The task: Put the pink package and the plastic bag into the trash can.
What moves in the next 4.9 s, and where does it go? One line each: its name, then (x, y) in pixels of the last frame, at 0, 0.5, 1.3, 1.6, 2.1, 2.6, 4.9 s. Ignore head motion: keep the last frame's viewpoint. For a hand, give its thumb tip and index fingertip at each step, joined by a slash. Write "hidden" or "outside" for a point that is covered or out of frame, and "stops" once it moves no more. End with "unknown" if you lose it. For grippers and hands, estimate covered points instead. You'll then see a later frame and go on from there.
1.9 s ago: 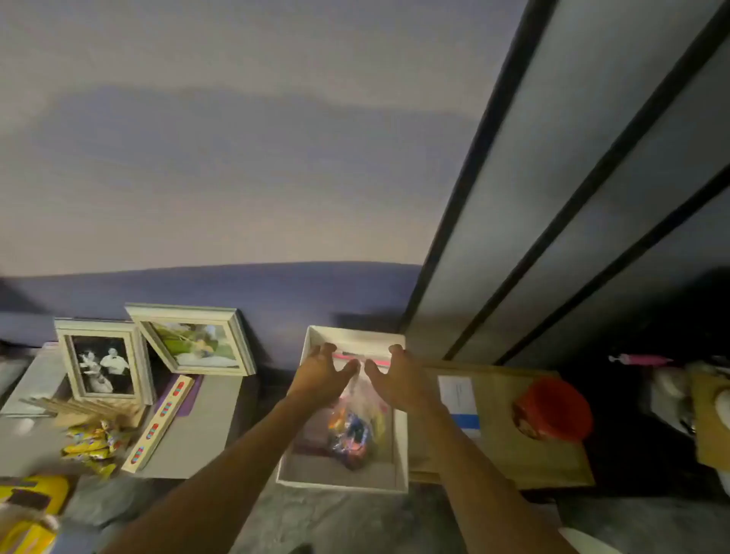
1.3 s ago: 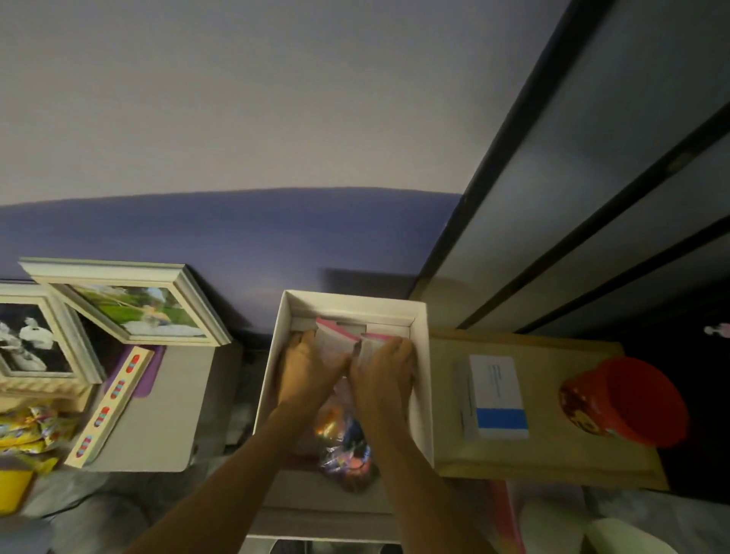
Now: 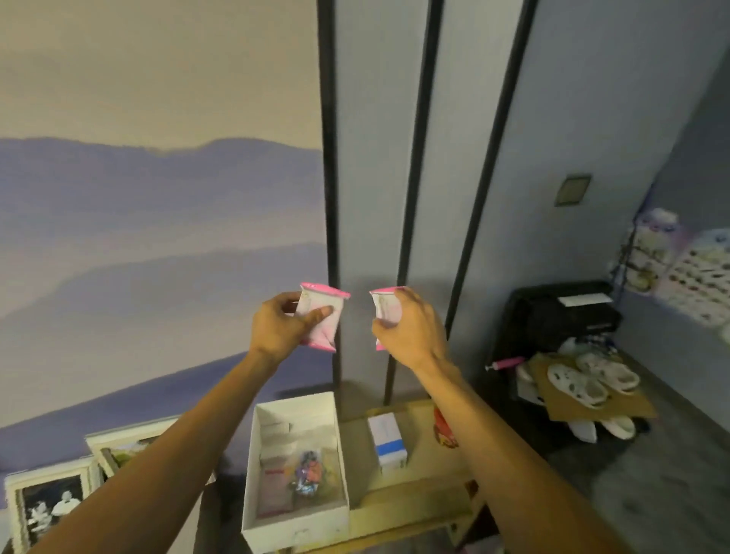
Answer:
pink and white packet: (322, 316) (551, 406) outside outside hidden hidden hidden
pink and white packet: (387, 312) (656, 443) outside outside outside hidden hidden
left hand: (330, 309)/(310, 301) (559, 405)/(540, 385) (576, 553)/(553, 536) outside (578, 541)/(559, 513) (679, 347)/(637, 308) (291, 491)/(272, 477)
right hand: (376, 319)/(388, 295) (620, 429)/(648, 420) outside outside outside outside (300, 470)/(311, 453)

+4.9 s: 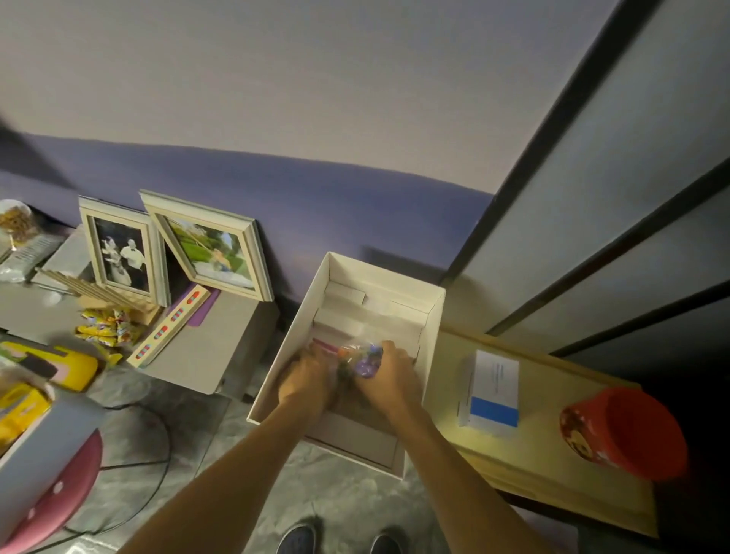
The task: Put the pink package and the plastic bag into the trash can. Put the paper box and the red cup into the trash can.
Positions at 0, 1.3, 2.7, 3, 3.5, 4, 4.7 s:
pink and white packet: (324, 354) hidden outside outside outside stops
clear plastic bag of colorful items: (360, 362) hidden outside outside stops

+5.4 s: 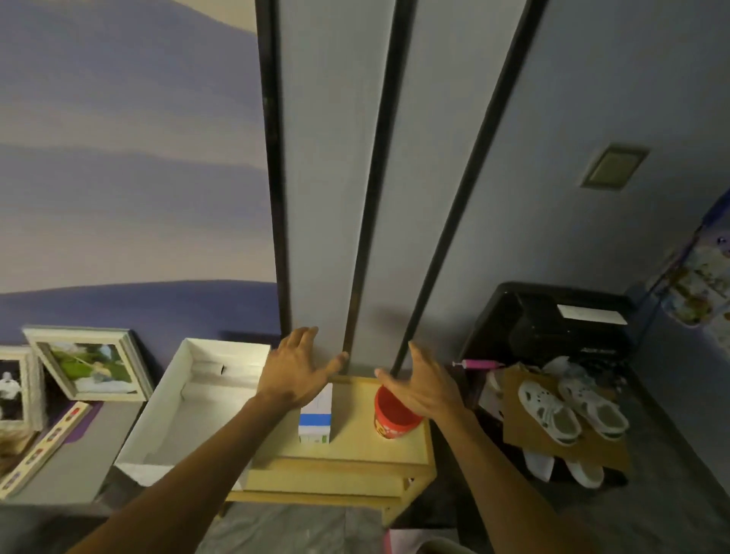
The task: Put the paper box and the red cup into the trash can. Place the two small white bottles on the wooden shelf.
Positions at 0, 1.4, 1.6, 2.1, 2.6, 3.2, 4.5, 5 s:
white and blue paper box: (316, 415) (344, 314) (372, 295) (580, 455) outside outside hidden hidden
red cup: (395, 414) (433, 326) (470, 328) (686, 550) outside outside hidden hidden
left hand: (349, 350)/(316, 326) (352, 343)/(327, 298) (373, 325)/(354, 271) (570, 490)/(554, 408) outside/(524, 519) outside/(448, 546) outside/(680, 180) (408, 243)/(372, 161)
right hand: (372, 368)/(410, 337) (406, 338)/(460, 290) (439, 337)/(510, 286) (644, 541)/outside outside outside outside (545, 282)/(606, 224)

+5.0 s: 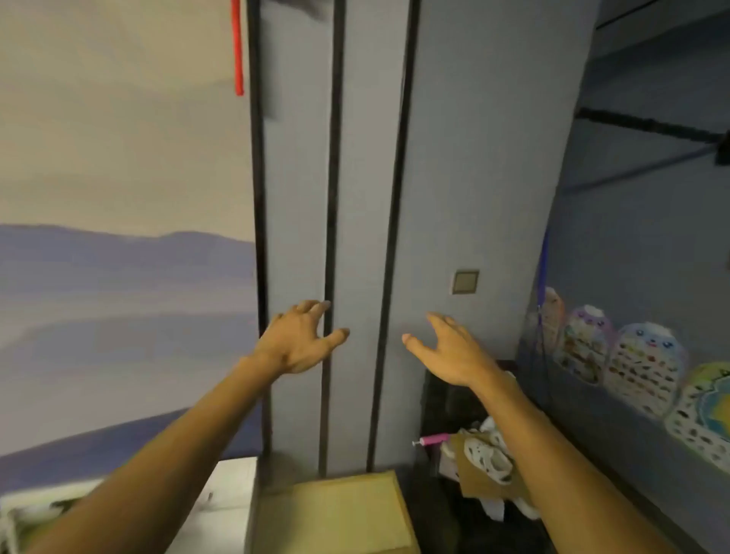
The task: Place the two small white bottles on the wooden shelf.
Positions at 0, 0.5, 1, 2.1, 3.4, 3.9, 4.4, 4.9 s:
small white bottle: hidden hidden outside outside hidden outside outside (199, 430)
small white bottle: hidden hidden outside outside outside outside outside (260, 420)
left hand: (348, 327)/(328, 298) (27, 434)/outside unknown
right hand: (404, 334)/(430, 309) (172, 401)/(207, 349) outside outside outside outside outside (248, 430)/(267, 411)

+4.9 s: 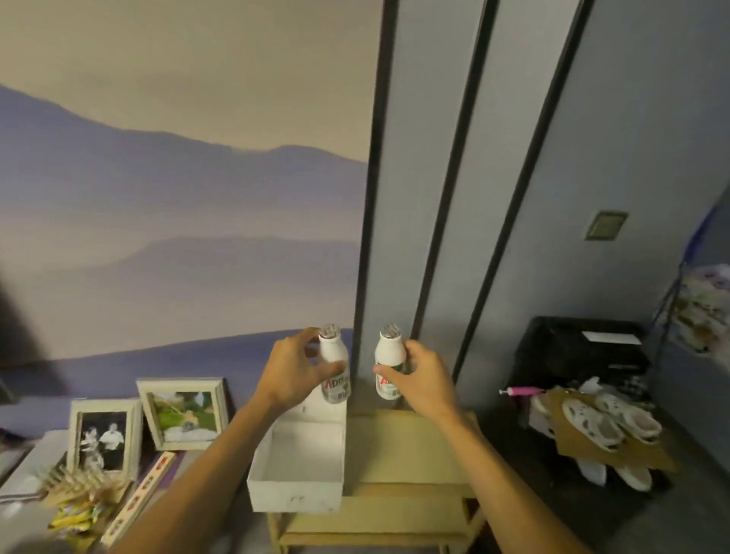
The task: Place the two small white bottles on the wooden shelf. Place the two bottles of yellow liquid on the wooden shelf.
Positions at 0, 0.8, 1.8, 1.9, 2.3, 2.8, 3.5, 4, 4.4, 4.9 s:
small white bottle: (333, 364) (375, 390) (361, 404) stops
small white bottle: (389, 362) (399, 393) (378, 407) stops
left hand: (344, 366)/(335, 335) (383, 392)/(379, 387) (368, 409)/(354, 389) (372, 395)/(356, 377) (379, 312)/(350, 293) (380, 251)/(341, 230) (26, 366)/outside unknown
right hand: (375, 369)/(391, 352) (389, 402)/(398, 389) (372, 414)/(386, 396) (382, 403)/(395, 384) (424, 309)/(450, 289) (440, 259)/(472, 239) (160, 328)/(180, 268) outside outside outside

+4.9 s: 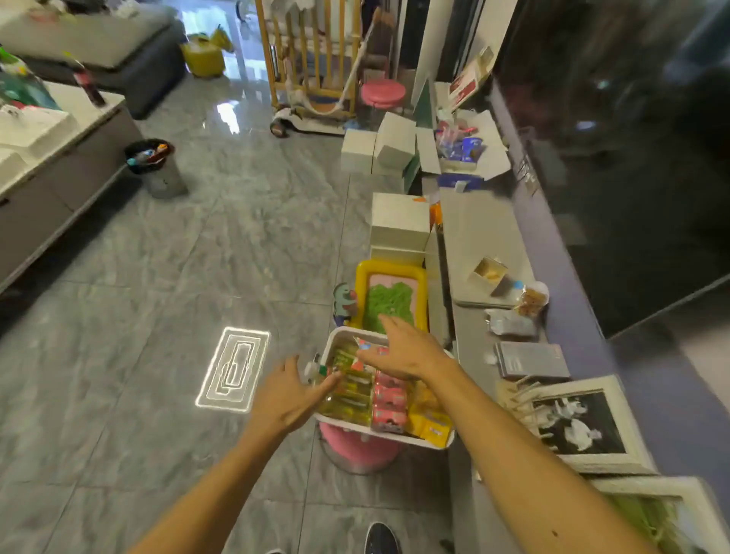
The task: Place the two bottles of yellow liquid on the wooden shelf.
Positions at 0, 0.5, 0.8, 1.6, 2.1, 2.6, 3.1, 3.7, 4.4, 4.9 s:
bottle of yellow liquid: (344, 407) (344, 407) (340, 406) (324, 368) (368, 215) (654, 173) hidden hidden hidden outside
bottle of yellow liquid: (348, 382) (348, 382) (337, 376) (355, 345) (462, 198) outside hidden hidden hidden outside
left hand: (345, 369)/(302, 352) (332, 403)/(310, 397) (331, 403)/(313, 398) (326, 368)/(317, 350) (381, 201)/(374, 166) outside unknown
right hand: (355, 350)/(381, 313) (331, 388)/(341, 367) (334, 392)/(338, 371) (345, 351)/(356, 336) (437, 193)/(457, 196) outside unknown

